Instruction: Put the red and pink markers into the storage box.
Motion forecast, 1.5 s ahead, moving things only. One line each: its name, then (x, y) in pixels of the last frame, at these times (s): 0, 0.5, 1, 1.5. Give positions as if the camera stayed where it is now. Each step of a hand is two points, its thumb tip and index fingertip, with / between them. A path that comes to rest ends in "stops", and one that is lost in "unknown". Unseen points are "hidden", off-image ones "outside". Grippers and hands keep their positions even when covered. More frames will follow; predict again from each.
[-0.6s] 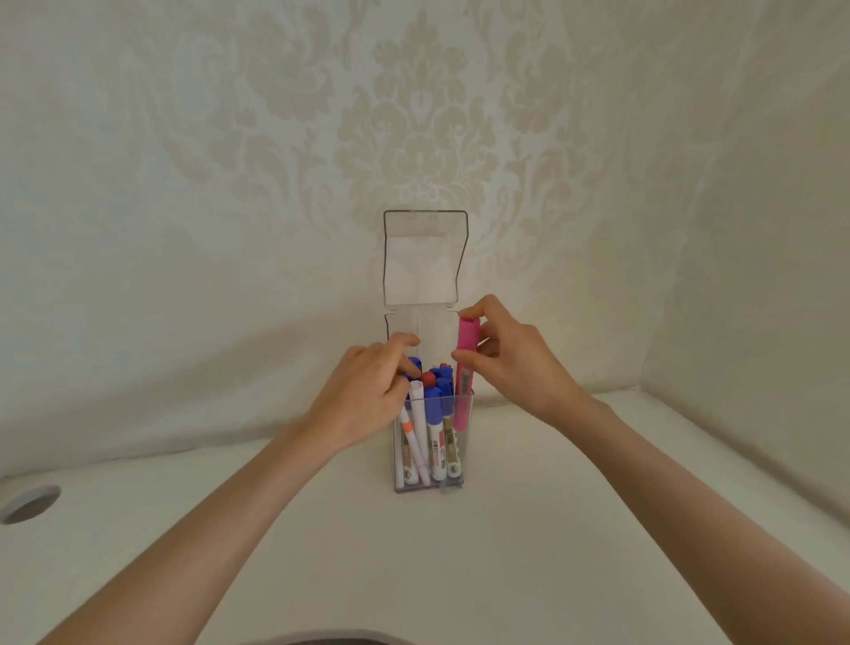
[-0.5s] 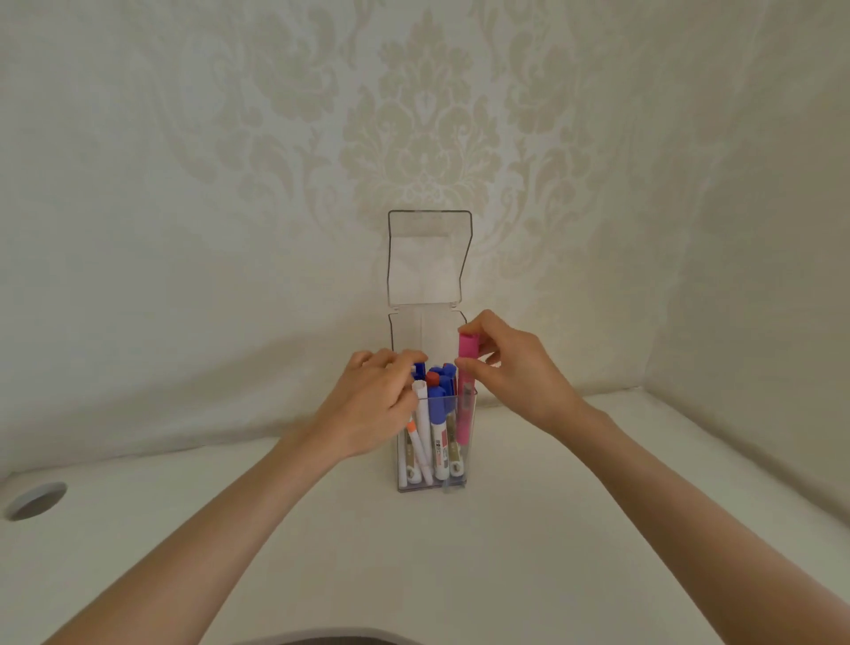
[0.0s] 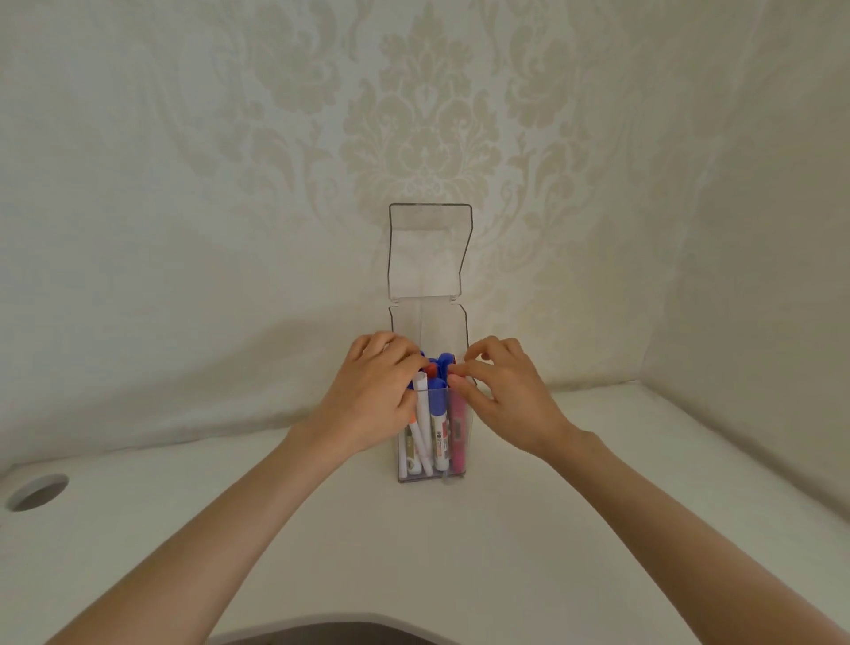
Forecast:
clear hinged storage box lid: (429, 250) (429, 250) (429, 251) (432, 357)
left hand: (407, 385)/(421, 374) (425, 415)/(392, 347) (423, 408)/(396, 343) (390, 369)/(391, 326)
right hand: (453, 374)/(447, 369) (460, 384)/(453, 357) (489, 213)/(462, 213) (515, 341)/(484, 318)

